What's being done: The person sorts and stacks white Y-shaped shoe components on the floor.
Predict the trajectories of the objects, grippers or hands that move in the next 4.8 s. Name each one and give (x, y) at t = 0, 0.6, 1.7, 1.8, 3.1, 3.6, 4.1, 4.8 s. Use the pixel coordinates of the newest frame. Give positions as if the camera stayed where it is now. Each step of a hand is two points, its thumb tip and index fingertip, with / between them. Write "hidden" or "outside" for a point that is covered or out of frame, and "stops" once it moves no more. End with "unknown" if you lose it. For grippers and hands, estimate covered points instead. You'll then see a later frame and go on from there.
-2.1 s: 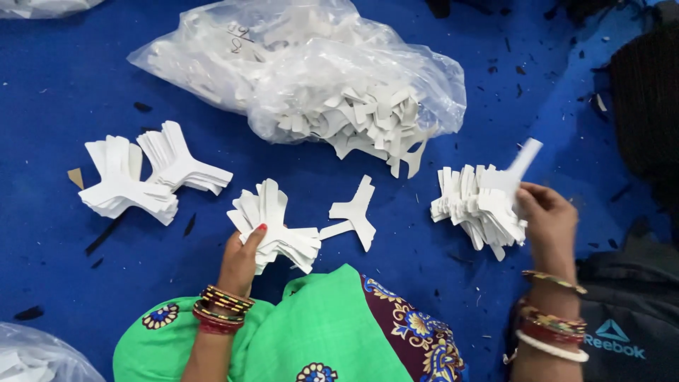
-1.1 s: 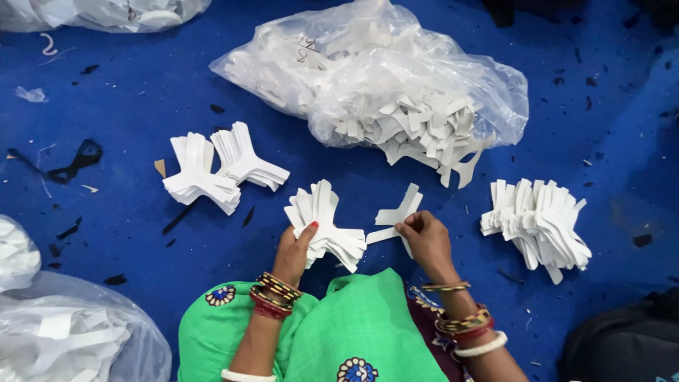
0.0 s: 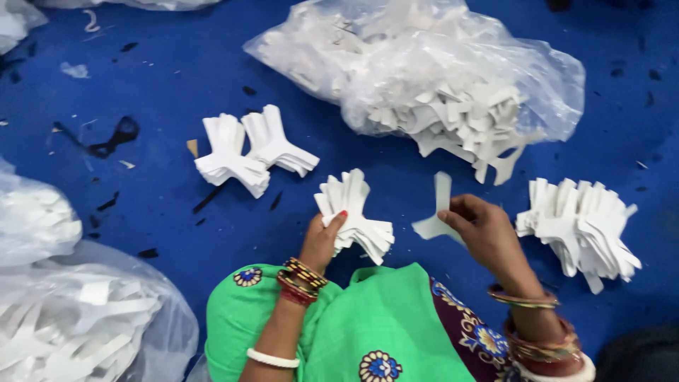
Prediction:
hand-sized stack of white Y-shaped pieces: (351, 218) (359, 212) (324, 203) (324, 204) (343, 210) stops
loose bunch of white Y-shaped pieces: (477, 143) (477, 124) (432, 200) (428, 198) (431, 204) stops
white Y-shaped piece: hidden hidden hidden hidden hidden hidden (433, 221) (593, 213)
left hand: (343, 215)/(350, 211) (356, 211)/(359, 207) (321, 204)/(322, 196) (321, 206)/(321, 199) (341, 210)/(340, 203) (339, 210)/(338, 207) (340, 210)/(340, 203) (343, 208)/(341, 202)
right hand: (442, 217)/(448, 210) (467, 141)/(488, 92) (430, 220)/(431, 204) (429, 220)/(421, 201) (466, 232)/(467, 225) (442, 186)/(438, 176) (454, 252)/(455, 238) (620, 232)/(624, 226)

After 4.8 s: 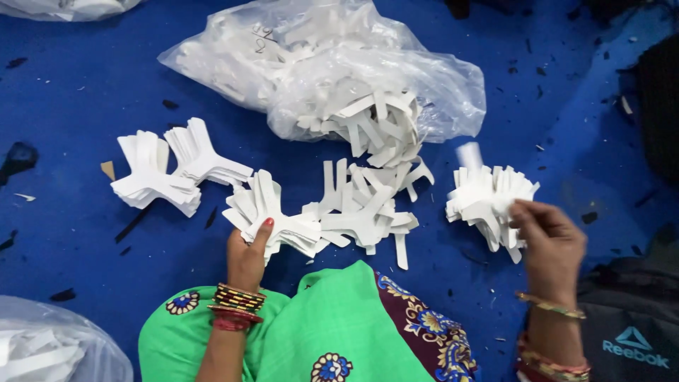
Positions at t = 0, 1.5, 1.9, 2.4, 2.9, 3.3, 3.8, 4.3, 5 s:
hand-sized stack of white Y-shaped pieces: (271, 218) (259, 220) (259, 221) (261, 222) (260, 221) (262, 220) (262, 220) (258, 223) (292, 234)
white Y-shaped piece: (492, 195) (517, 202) (517, 202) (517, 202) (517, 202) (517, 202) (517, 202) (517, 202) hidden
white Y-shaped piece: hidden hidden hidden hidden (382, 218) (408, 226) (435, 228) hidden hidden
left hand: (270, 221)/(269, 215) (256, 222)/(255, 212) (257, 223)/(257, 214) (257, 224)/(255, 214) (259, 224)/(257, 214) (262, 223)/(262, 216) (260, 223)/(259, 214) (257, 226)/(255, 218) (284, 236)/(288, 231)
right hand: (514, 210)/(517, 204) (363, 230)/(355, 211) (372, 237)/(370, 234) (357, 226)/(348, 213) (376, 235)/(372, 231) (418, 227)/(411, 218) (450, 234)/(444, 219) (446, 216)/(447, 208) (354, 251)/(352, 239)

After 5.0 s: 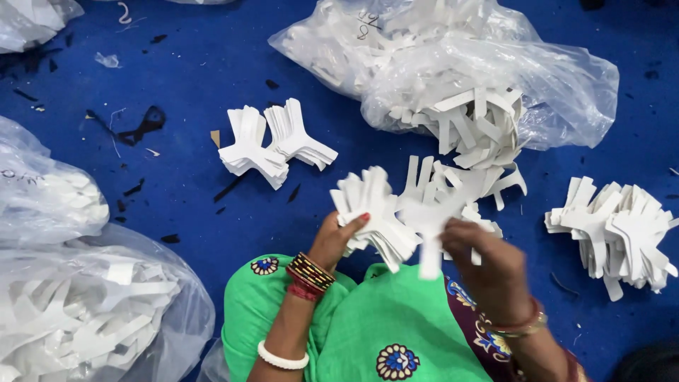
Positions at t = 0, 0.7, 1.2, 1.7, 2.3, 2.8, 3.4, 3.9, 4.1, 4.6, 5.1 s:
hand-sized stack of white Y-shaped pieces: (373, 216) (341, 199) (316, 188) (314, 187) (376, 214) (376, 212) (355, 206) (341, 199) stops
white Y-shaped piece: hidden hidden (401, 212) (409, 203) (390, 200) (385, 217) (355, 202) hidden hidden hidden hidden
white Y-shaped piece: hidden hidden hidden hidden hidden hidden hidden (457, 216) (467, 205) (460, 194) (631, 224)
left hand: (367, 217)/(370, 213) (337, 198)/(341, 193) (311, 190)/(307, 177) (310, 189)/(309, 179) (364, 217)/(372, 211) (368, 216)/(376, 216) (355, 209)/(357, 202) (345, 202)/(341, 191) stops
right hand: (443, 242)/(444, 230) (446, 220)/(445, 206) (407, 222)/(405, 205) (415, 220)/(421, 216) (387, 206)/(389, 161) (391, 228)/(399, 221) (424, 235)/(421, 225) (450, 226)/(458, 222) (472, 225)/(470, 224) (457, 212)/(465, 197) (645, 235)/outside

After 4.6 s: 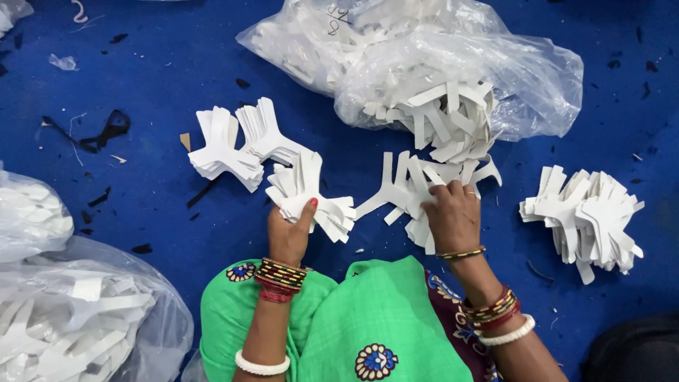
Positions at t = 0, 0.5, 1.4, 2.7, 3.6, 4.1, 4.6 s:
hand-sized stack of white Y-shaped pieces: (310, 199) (311, 197) (317, 190) (310, 196) (336, 202) stops
white Y-shaped piece: (426, 188) (587, 206) hidden hidden hidden hidden hidden
white Y-shaped piece: (389, 192) (389, 192) (413, 182) (587, 207) (587, 207) hidden hidden
white Y-shaped piece: hidden hidden hidden (403, 190) (347, 205) (398, 198) (635, 213)
left hand: (314, 202)/(311, 193) (316, 200)/(312, 192) (323, 196)/(316, 186) (316, 200)/(311, 191) (336, 215)/(329, 197) (336, 207)/(337, 201) (339, 204)/(339, 195)
right hand: (424, 205)/(431, 190) (599, 215)/(652, 208) (407, 210)/(402, 192) (404, 190)/(390, 181) (359, 193)/(353, 188) (408, 201)/(403, 184) (639, 228)/(666, 215)

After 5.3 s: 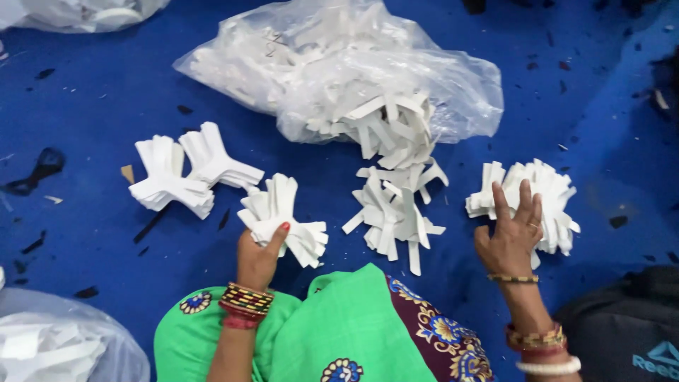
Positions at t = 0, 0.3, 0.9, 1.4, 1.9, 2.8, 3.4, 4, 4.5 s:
hand-sized stack of white Y-shaped pieces: (282, 222) (282, 224) (284, 225) (285, 226) (288, 217) (283, 220) (287, 223) (293, 221) (298, 220)
white Y-shaped piece: hidden hidden hidden hidden (413, 216) (545, 201) (540, 194) hidden hidden
white Y-shaped piece: hidden hidden hidden hidden hidden (409, 225) (403, 222) (302, 233) (305, 225)
left hand: (286, 226)/(284, 220) (287, 227)/(284, 216) (288, 228)/(283, 217) (287, 229)/(281, 217) (293, 222)/(291, 215) (289, 224)/(284, 216) (291, 228)/(288, 219) (299, 233)/(297, 225) (294, 227)/(304, 221)
right hand: (483, 231)/(494, 183) (388, 225)/(390, 217) (378, 200)/(386, 199) (376, 215)/(377, 211) (432, 214)/(425, 210) (562, 223)/(559, 219) (390, 231)/(404, 216) (306, 235)/(306, 223) (305, 234)/(313, 226)

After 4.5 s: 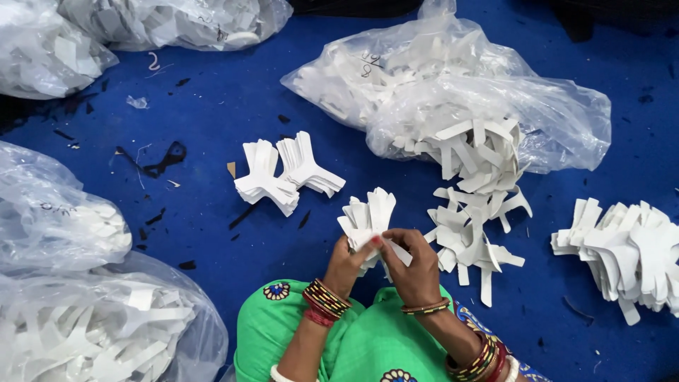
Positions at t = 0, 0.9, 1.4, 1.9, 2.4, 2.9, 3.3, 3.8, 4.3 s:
hand-sized stack of white Y-shaped pieces: (372, 228) (358, 226) (367, 231) (372, 231) (375, 226) (370, 227) (363, 226) (365, 229) (368, 230)
white Y-shaped piece: (379, 233) (359, 226) hidden hidden hidden hidden hidden hidden hidden
white Y-shaped piece: hidden (489, 245) (470, 252) (483, 255) (674, 250) (656, 261) (643, 251) stops
white Y-shaped piece: hidden hidden hidden hidden hidden hidden hidden (474, 241) (491, 245)
left hand: (369, 234)/(378, 230) (360, 231)/(360, 220) (366, 234)/(363, 223) (371, 236)/(369, 225) (377, 232)/(375, 225) (371, 233)/(368, 225) (364, 232)/(364, 224) stops
right hand: (380, 243)/(388, 236) (482, 248)/(490, 240) (481, 256)/(474, 241) (485, 259)/(493, 255) (678, 257)/outside (666, 277)/outside (577, 257)/(587, 249) (458, 256)/(458, 234) (508, 255)/(504, 249)

